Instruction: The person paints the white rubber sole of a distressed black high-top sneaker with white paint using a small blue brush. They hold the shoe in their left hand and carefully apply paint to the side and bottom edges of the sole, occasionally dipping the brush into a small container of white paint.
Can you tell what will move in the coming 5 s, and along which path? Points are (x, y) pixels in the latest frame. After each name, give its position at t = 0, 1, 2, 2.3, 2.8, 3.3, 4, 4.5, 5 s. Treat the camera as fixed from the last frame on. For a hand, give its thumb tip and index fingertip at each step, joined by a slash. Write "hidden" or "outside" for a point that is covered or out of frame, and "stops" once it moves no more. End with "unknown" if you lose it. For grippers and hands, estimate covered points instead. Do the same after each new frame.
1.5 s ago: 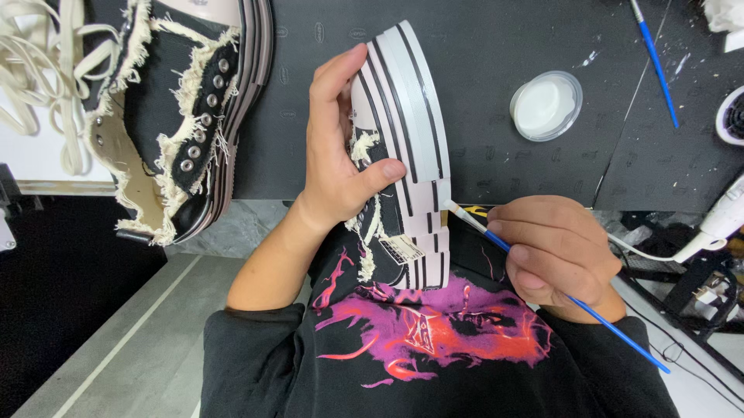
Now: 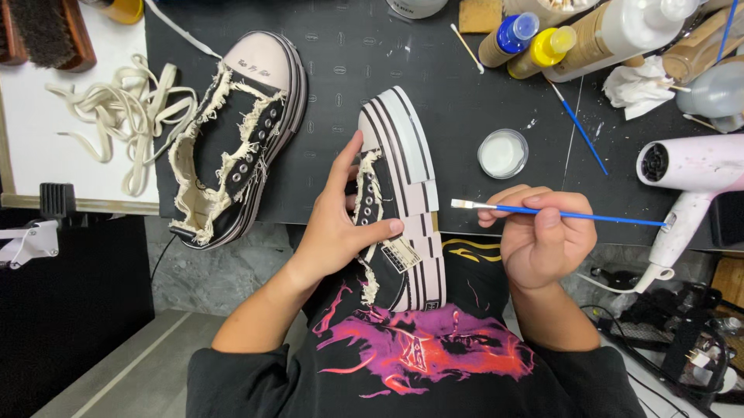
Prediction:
black frayed sneaker with striped sole: (399, 207) (476, 195) (407, 206) (408, 205) (410, 204) stops
blue flat paintbrush: (558, 214) (664, 259) (575, 237) (559, 251) (551, 255) (545, 261) (549, 260) (545, 279) (549, 277)
left hand: (398, 228)/(357, 134) (435, 219)/(474, 190) (404, 217)/(374, 169) (405, 220)/(368, 178) (407, 222)/(366, 182) (407, 225)/(363, 185) (407, 222)/(363, 183) stops
right hand: (554, 196)/(538, 187) (676, 258)/(655, 247) (558, 236)/(549, 223) (529, 240)/(521, 228) (509, 245)/(514, 233) (497, 243)/(505, 229) (508, 251)/(516, 236) (502, 264)/(505, 250) (506, 265)/(512, 250)

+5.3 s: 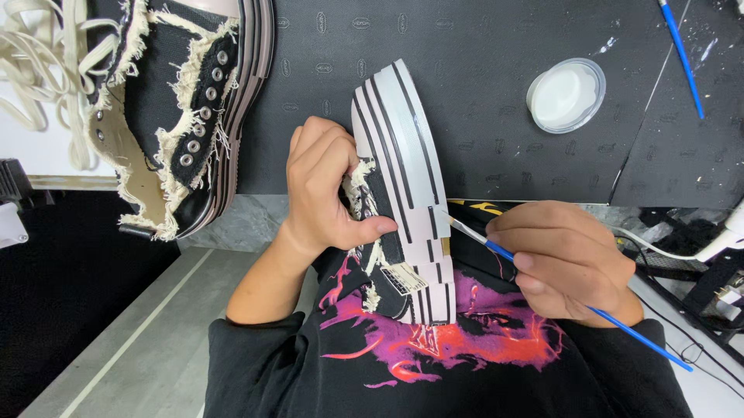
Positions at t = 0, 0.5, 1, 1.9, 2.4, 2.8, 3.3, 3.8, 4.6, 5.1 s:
blue flat paintbrush: (570, 294) (573, 286) (576, 275) (589, 244) (584, 260) (584, 261) (586, 261) (584, 261) (534, 312) (524, 333)
right hand: (518, 274)/(528, 254) (513, 261)/(522, 249) (514, 255)/(518, 239) (546, 241)/(545, 223) (530, 250)/(526, 234) (536, 252)/(531, 233) (531, 253)/(528, 231) (539, 248)/(529, 233) (484, 290)/(509, 268) (480, 318)/(498, 296)

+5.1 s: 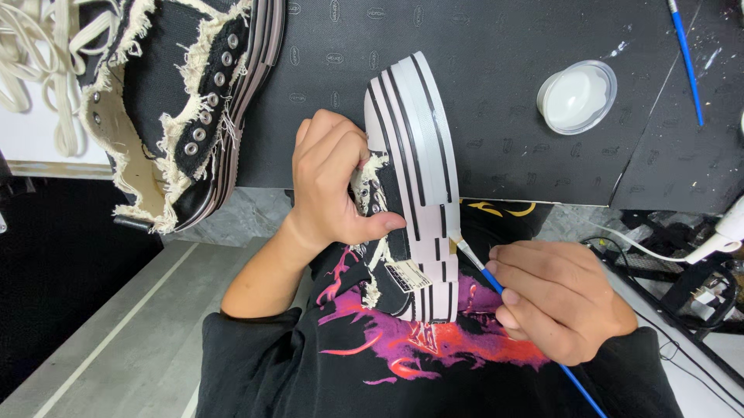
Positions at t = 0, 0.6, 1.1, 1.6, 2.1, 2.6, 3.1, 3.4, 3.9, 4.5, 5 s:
blue flat paintbrush: (534, 330) (542, 321) (608, 288) (608, 218) (603, 218) (604, 212) (602, 201) (603, 175) (605, 195) (605, 181) (608, 192)
right hand: (488, 315)/(508, 293) (501, 299)/(524, 279) (581, 287)/(566, 262) (576, 212)/(556, 207) (549, 210)/(542, 215) (546, 201)/(546, 208) (550, 191)/(545, 204) (561, 163)/(548, 180) (583, 177)/(563, 193) (592, 168)/(570, 180) (593, 196)/(570, 189)

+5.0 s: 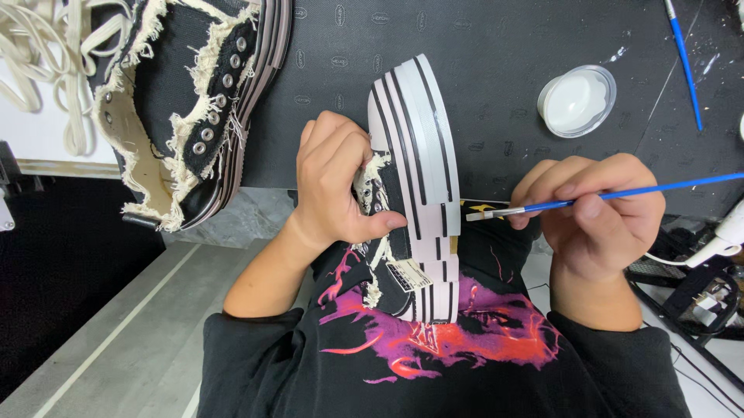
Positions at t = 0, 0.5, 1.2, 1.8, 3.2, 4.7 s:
blue flat paintbrush: (608, 195) (587, 198) (606, 180) (604, 254) (714, 152) (587, 267)
right hand: (594, 199)/(571, 191) (567, 210)/(543, 211) (581, 186)/(560, 184) (554, 244)/(541, 235) (683, 121)/(676, 133) (539, 243)/(536, 230)

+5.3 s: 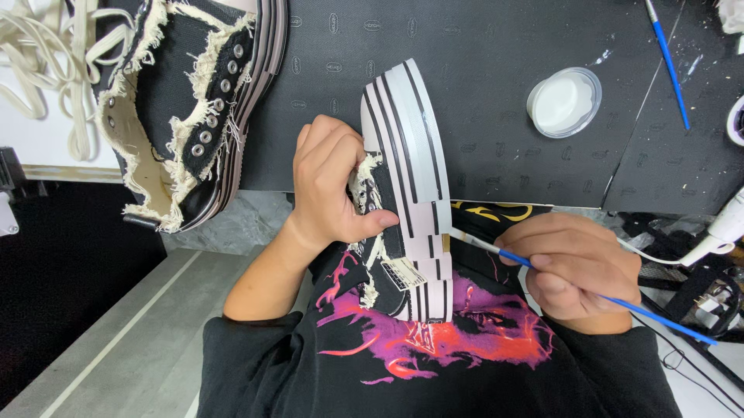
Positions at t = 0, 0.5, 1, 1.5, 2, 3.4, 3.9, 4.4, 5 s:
blue flat paintbrush: (581, 287) (586, 269) (589, 269) (585, 279) (586, 287) (578, 300) (571, 293) (582, 299) (587, 301)
right hand: (541, 271)/(535, 259) (543, 245)/(532, 238) (547, 245)/(535, 233) (542, 261)/(535, 249) (536, 267)/(532, 255) (524, 279)/(530, 265) (519, 273)/(524, 256) (538, 277)/(541, 265) (560, 290)/(553, 272)

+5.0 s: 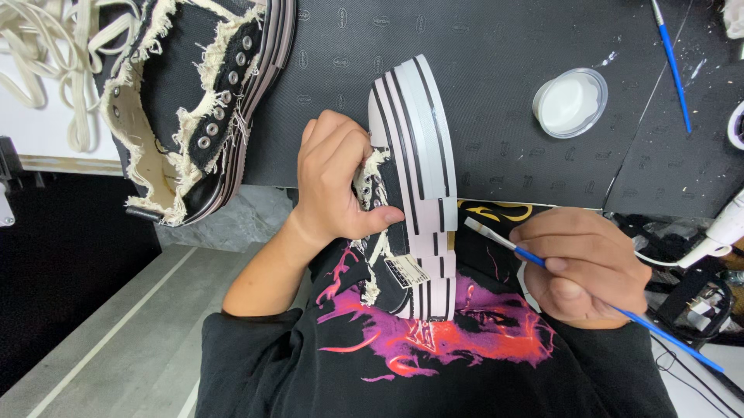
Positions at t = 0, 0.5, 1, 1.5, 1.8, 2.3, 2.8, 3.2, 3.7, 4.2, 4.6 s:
blue flat paintbrush: (593, 295) (603, 258) (589, 235) (601, 255) (586, 239) (583, 244) (591, 278) (595, 222) (596, 204) stops
right hand: (567, 284)/(558, 268) (579, 253)/(572, 235) (571, 231)/(556, 218) (580, 249)/(568, 233) (565, 233)/(549, 219) (556, 231)/(543, 219) (567, 278)/(546, 255) (575, 218)/(560, 206) (572, 205)/(553, 198) (583, 198)/(565, 193) (585, 201)/(569, 194)

